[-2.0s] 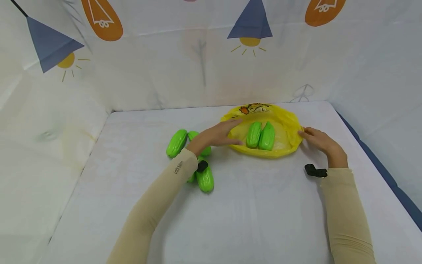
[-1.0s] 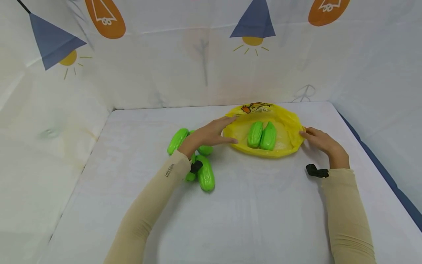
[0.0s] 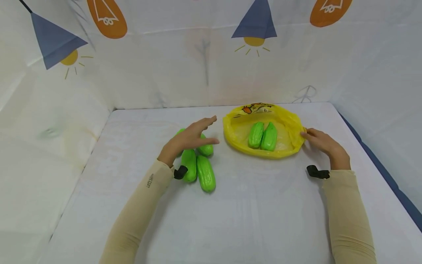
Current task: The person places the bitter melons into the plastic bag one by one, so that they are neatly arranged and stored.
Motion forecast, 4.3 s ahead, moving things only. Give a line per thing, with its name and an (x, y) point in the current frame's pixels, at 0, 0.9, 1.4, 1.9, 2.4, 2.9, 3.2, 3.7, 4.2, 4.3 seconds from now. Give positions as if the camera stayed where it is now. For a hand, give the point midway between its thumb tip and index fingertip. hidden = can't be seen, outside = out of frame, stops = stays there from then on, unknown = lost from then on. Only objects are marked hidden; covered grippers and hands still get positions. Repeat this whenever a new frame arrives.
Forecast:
blunt green bitter melon: (180, 133) (180, 133) (180, 133) (180, 133) (180, 133) (180, 133) (178, 141) stops
left hand: (219, 129) (195, 130) (184, 133) (177, 138) (174, 142) (175, 145) (176, 144) (178, 143) stops

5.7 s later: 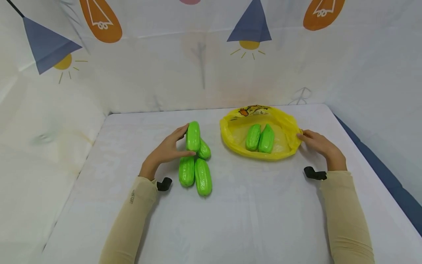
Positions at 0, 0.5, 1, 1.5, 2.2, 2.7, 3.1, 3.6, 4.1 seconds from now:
blunt green bitter melon: (193, 137) (201, 134) (212, 131) (225, 126) (246, 129) (258, 130) (263, 128) (267, 128) (271, 127)
left hand: (191, 138) (200, 135) (212, 132) (225, 127) (246, 130) (258, 130) (265, 128) unknown

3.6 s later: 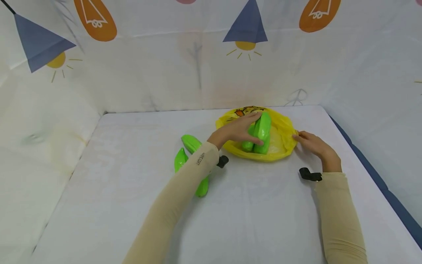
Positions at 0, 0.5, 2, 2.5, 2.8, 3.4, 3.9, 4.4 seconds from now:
blunt green bitter melon: (263, 128) (267, 128) (280, 140) (278, 142) (277, 141) stops

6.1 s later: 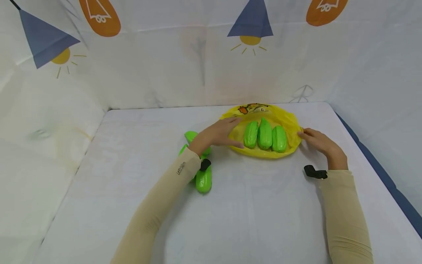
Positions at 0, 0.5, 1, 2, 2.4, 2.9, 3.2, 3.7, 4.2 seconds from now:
pointed green bitter melon: (183, 151) (183, 151) (183, 151) (183, 151) (183, 151) (183, 151) (182, 157) (181, 167) (180, 164)
left hand: (245, 132) (235, 135) unknown

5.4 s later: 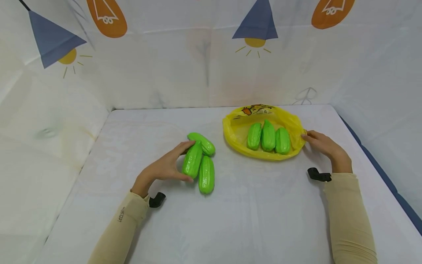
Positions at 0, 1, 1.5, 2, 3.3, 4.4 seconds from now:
pointed green bitter melon: (193, 161) (211, 157) (223, 149) (231, 136) (243, 126) (251, 128)
left hand: (193, 161) (213, 158) (225, 149) (234, 136) (248, 124) (254, 127)

